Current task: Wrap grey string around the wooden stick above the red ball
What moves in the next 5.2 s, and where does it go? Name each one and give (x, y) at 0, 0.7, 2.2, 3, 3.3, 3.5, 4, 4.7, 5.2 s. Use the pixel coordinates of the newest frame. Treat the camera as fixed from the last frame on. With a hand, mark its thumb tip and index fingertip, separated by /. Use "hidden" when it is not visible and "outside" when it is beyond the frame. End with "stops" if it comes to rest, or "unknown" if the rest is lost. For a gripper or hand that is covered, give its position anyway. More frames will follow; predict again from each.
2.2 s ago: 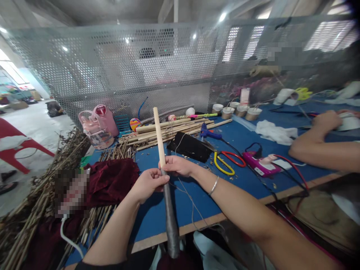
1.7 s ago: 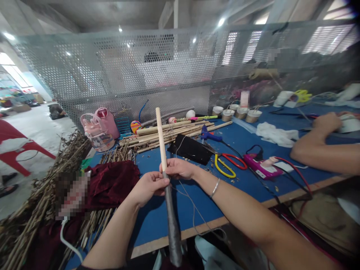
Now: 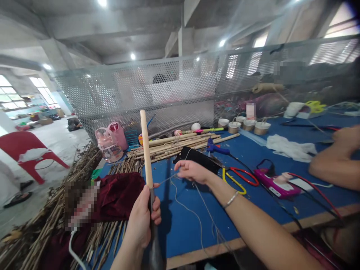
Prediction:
wooden stick partly wrapped in grey: (151, 192) (171, 208) (166, 208) (172, 187) (172, 185) (172, 189) (171, 191) (172, 194) (170, 195)
grey string: (194, 194) (186, 239) (191, 234) (202, 216) (203, 215) (204, 215) (203, 218) (202, 218) (200, 219)
left hand: (148, 186)/(158, 186) (174, 202)/(177, 207) (168, 209)/(170, 212) (178, 187)/(173, 176) (175, 185)/(171, 176) (178, 188)/(173, 179) (176, 190)/(174, 179) (176, 192)/(173, 178) (176, 193)/(174, 183)
right hand: (177, 175)/(175, 171) (181, 231)/(164, 197) (170, 203)/(171, 207) (169, 178)/(170, 182) (170, 178)/(169, 182) (169, 180)/(170, 185) (168, 183)/(166, 187) (168, 184)/(166, 189) (166, 187)/(167, 191)

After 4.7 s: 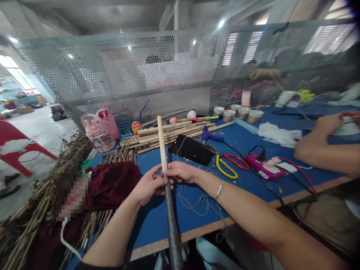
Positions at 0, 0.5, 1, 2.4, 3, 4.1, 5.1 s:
left hand: (171, 179)/(169, 165) (172, 181)/(169, 170) (172, 179)/(170, 169) (171, 183)/(170, 171) (162, 175)/(165, 177) (171, 184)/(167, 185) (176, 189)/(170, 192)

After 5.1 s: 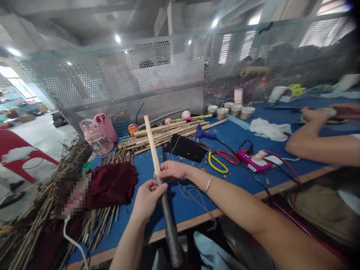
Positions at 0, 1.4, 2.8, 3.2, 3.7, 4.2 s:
left hand: (167, 183)/(162, 187) (165, 182)/(160, 171) (162, 179)/(158, 169) (167, 183)/(164, 175) (165, 179)/(164, 168) (160, 174)/(167, 177)

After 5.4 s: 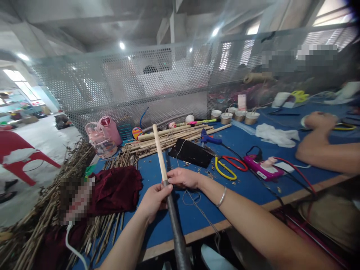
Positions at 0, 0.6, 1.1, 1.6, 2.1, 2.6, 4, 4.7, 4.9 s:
grey string: (195, 201) (196, 205) (195, 209) (193, 204) (192, 205) (193, 210) (191, 206) (195, 211) (196, 212)
left hand: (173, 185)/(169, 190) (173, 190)/(171, 193) (172, 192)/(172, 194) (173, 191)/(171, 195) (174, 191)/(168, 195) (173, 190)/(168, 193) (170, 190)/(167, 191) (171, 193)/(169, 193) (169, 193)/(170, 192)

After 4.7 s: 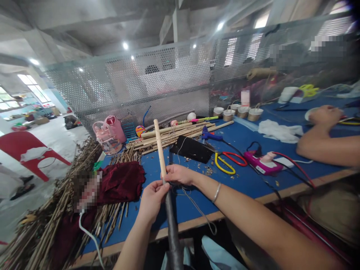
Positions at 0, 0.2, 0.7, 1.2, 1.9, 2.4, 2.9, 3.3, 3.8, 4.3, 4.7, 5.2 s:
grey string: (192, 200) (193, 201) (195, 202) (194, 202) (193, 202) (190, 200) (189, 200) (188, 199) (188, 198) (187, 198) (185, 197) (184, 196)
left hand: (170, 184)/(169, 184) (169, 184)/(170, 183) (171, 183)/(170, 185) (174, 185)/(170, 188) (174, 187)/(174, 190) (170, 185)/(170, 184) (171, 184)/(160, 176) (172, 185)/(169, 186) (168, 182)/(153, 170) (171, 182)/(157, 168) (169, 182)/(159, 170) (169, 182)/(162, 180)

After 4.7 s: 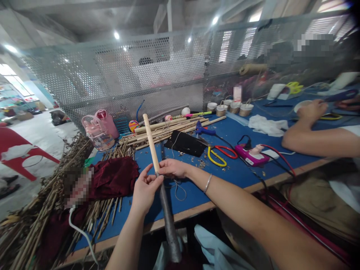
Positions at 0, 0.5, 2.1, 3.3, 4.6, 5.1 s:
wooden stick partly wrapped in grey: (159, 179) (160, 180) (135, 185) (139, 181) hidden hidden
grey string: (179, 190) (178, 189) hidden (187, 138) (151, 168) (162, 166)
left hand: (162, 175)/(153, 164) (162, 176)/(155, 174) (135, 177)/(141, 179) (135, 174)/(144, 177) unknown

